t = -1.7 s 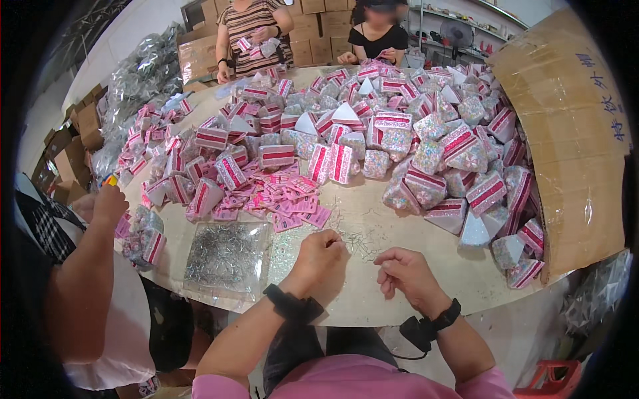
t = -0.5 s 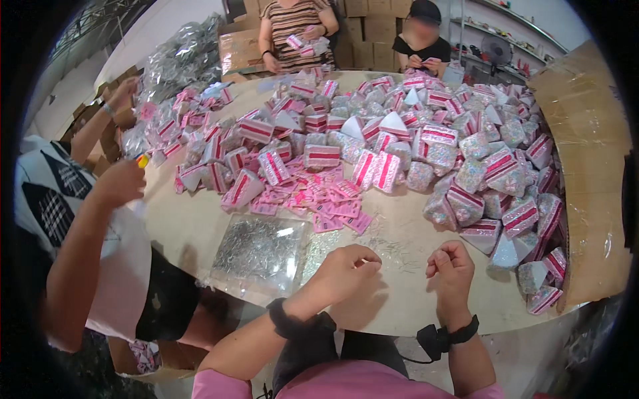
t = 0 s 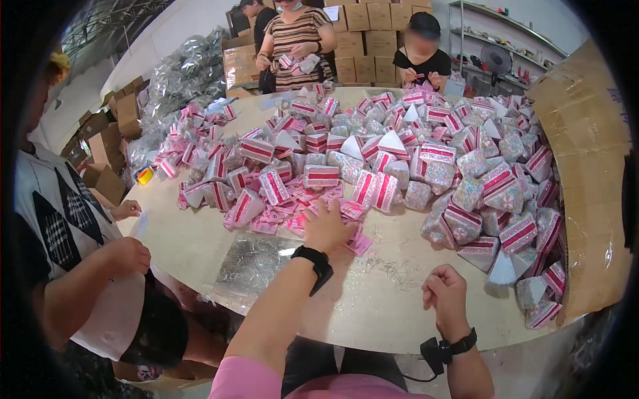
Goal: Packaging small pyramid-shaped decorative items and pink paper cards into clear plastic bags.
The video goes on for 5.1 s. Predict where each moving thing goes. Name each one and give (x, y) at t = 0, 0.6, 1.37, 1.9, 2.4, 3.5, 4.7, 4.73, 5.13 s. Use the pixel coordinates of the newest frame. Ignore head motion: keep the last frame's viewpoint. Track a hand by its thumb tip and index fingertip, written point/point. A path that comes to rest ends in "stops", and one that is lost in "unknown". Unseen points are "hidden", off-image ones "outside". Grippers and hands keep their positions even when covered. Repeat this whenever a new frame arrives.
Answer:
pink paper card: hidden (383, 232) (381, 210) (373, 273) (383, 287) (400, 323) hidden hidden (436, 320)
bunch of pink paper cards: (336, 219) (343, 239) (337, 237) stops
left hand: (357, 226)/(333, 200) (360, 251)/(354, 221) (383, 219)/(384, 215) (366, 267)/(378, 265) (378, 280)/(388, 281) (382, 289)/(381, 281) (388, 300)/(383, 310) (390, 299)/(385, 309) (411, 208)/(397, 190)
right hand: (431, 278)/(430, 279) (430, 281)/(429, 282) (432, 279)/(432, 280) (417, 279)/(419, 278) (402, 273)/(402, 270) (388, 285)/(383, 286) (392, 310)/(392, 303) (394, 309)/(393, 301) (434, 278)/(430, 278)

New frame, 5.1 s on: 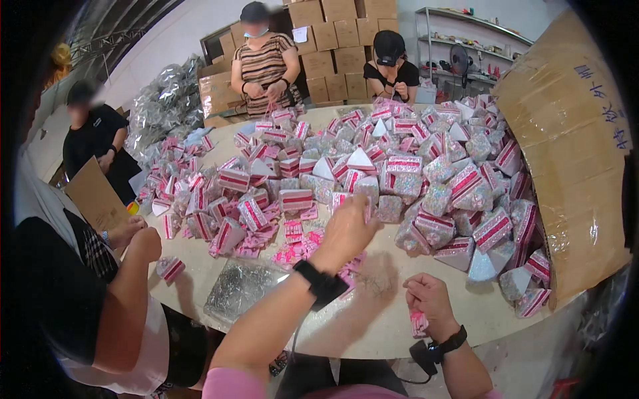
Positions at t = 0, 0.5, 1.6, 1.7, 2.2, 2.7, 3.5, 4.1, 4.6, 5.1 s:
sequined cake-slice ornament with pink stripes: (363, 207) (362, 213) (355, 273) (355, 273) (356, 275) (353, 276) (357, 279) (364, 281) (363, 278) (361, 276)
left hand: (378, 221)/(363, 206) (361, 205)/(348, 204) (359, 302)/(342, 267) (361, 301)/(341, 268) (365, 305)/(338, 268) (360, 304)/(328, 270) (366, 305)/(337, 270) (366, 300)/(348, 271) (370, 298)/(343, 267) (365, 293)/(340, 264)
right hand: (410, 284)/(406, 285) (407, 283)/(403, 288) (383, 299)/(380, 290) (383, 299)/(380, 290) (386, 298)/(383, 291) (388, 299)/(386, 292) (392, 298)/(389, 293) stops

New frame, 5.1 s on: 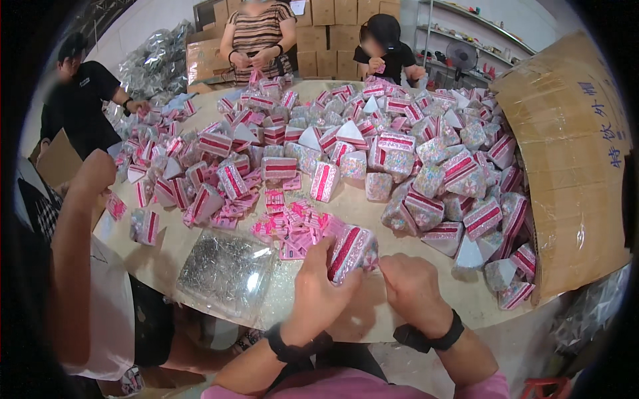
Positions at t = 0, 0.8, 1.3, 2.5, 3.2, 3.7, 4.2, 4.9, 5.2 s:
sequined cake-slice ornament with pink stripes: (351, 252) (339, 255) (335, 252) (353, 247) (353, 247) (353, 247) (362, 260) (364, 264) (350, 255)
pink paper card: hidden hidden hidden hidden (404, 346) (413, 340) (408, 340) (398, 335) (396, 327)
left hand: (355, 271)/(330, 238) (355, 271)/(310, 228) (349, 269)/(298, 227) (362, 307)/(361, 324) (362, 330)/(360, 324) (357, 266)/(344, 243) (356, 277)/(356, 241) (362, 289)/(349, 253) (355, 283)/(347, 251)
right hand: (386, 275)/(383, 267) (370, 265)/(369, 262) (371, 263)/(368, 260) (370, 318)/(368, 315) (371, 318)/(365, 320) (387, 310)/(383, 312) (389, 308)/(383, 311) (380, 297)/(369, 292) (379, 284)/(370, 278)

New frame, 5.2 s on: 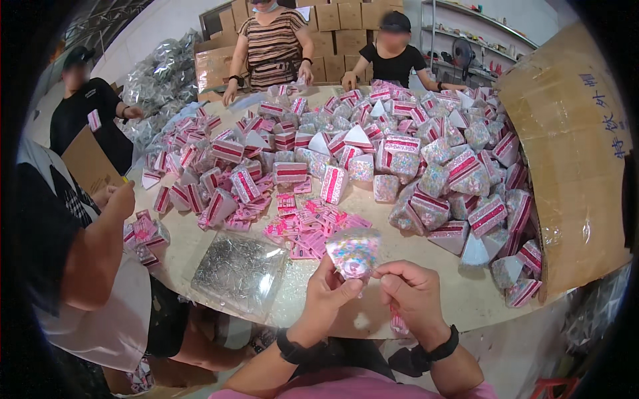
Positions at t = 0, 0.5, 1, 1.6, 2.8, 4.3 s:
sequined cake-slice ornament with pink stripes: (353, 252) (335, 251) (333, 252) (333, 252) (330, 253) hidden
pink paper card: (398, 321) hidden hidden hidden (381, 330) hidden
left hand: (359, 279)/(352, 250) (357, 276)/(331, 245) (357, 279)/(336, 250) (359, 276)/(331, 248) (359, 275)/(322, 249) (349, 265)/(349, 255)
right hand: (382, 280)/(374, 274) (368, 279)/(366, 271) (361, 282)/(359, 275) (363, 281)/(360, 273) (368, 278)/(360, 276) (424, 283)/(416, 283)

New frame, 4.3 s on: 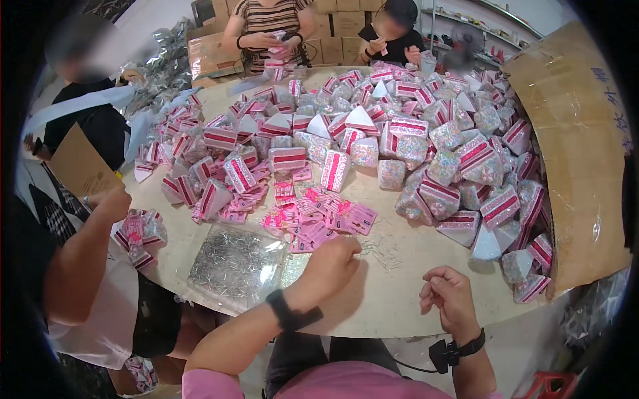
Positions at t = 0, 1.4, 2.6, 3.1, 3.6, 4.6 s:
pink paper card: (360, 218) (378, 203) (350, 268) (350, 268) (351, 268) (358, 272)
left hand: (354, 259)/(355, 248) (367, 214)/(361, 212) (355, 277)/(358, 276) (355, 277)/(359, 275) (357, 277)/(358, 277) (363, 282)/(353, 264)
right hand: (434, 279)/(425, 278) (419, 296)/(412, 292) (390, 220)/(393, 217) (395, 222)/(396, 219) (395, 225)/(400, 222) (396, 227)/(397, 225)

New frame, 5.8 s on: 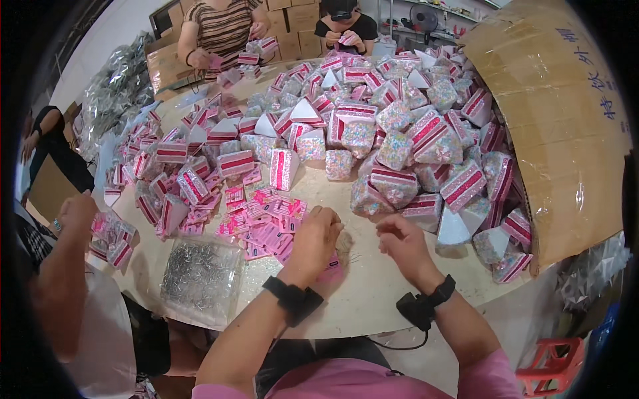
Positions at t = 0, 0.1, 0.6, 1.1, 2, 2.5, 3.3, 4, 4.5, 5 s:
pink paper card: (332, 268) (332, 268) (332, 268) (329, 260) (288, 295) (310, 320) (349, 365) outside (355, 366) (337, 330)
left hand: (339, 226)/(335, 225) (344, 231)/(340, 231) (322, 275)/(311, 264) (325, 262)/(317, 243) (301, 276)/(306, 282) (321, 290)/(335, 294) (341, 327)/(336, 328) (328, 364)/(322, 361) (310, 337)/(308, 345) (167, 290)/(169, 287)
right hand: (383, 237)/(380, 230) (372, 240)/(369, 226) (387, 263)/(383, 261) (377, 285)/(378, 284) (344, 277)/(347, 276) (337, 280)/(337, 278) (346, 317)/(344, 316) (337, 359)/(339, 364) (313, 353)/(314, 346) (327, 285)/(324, 287)

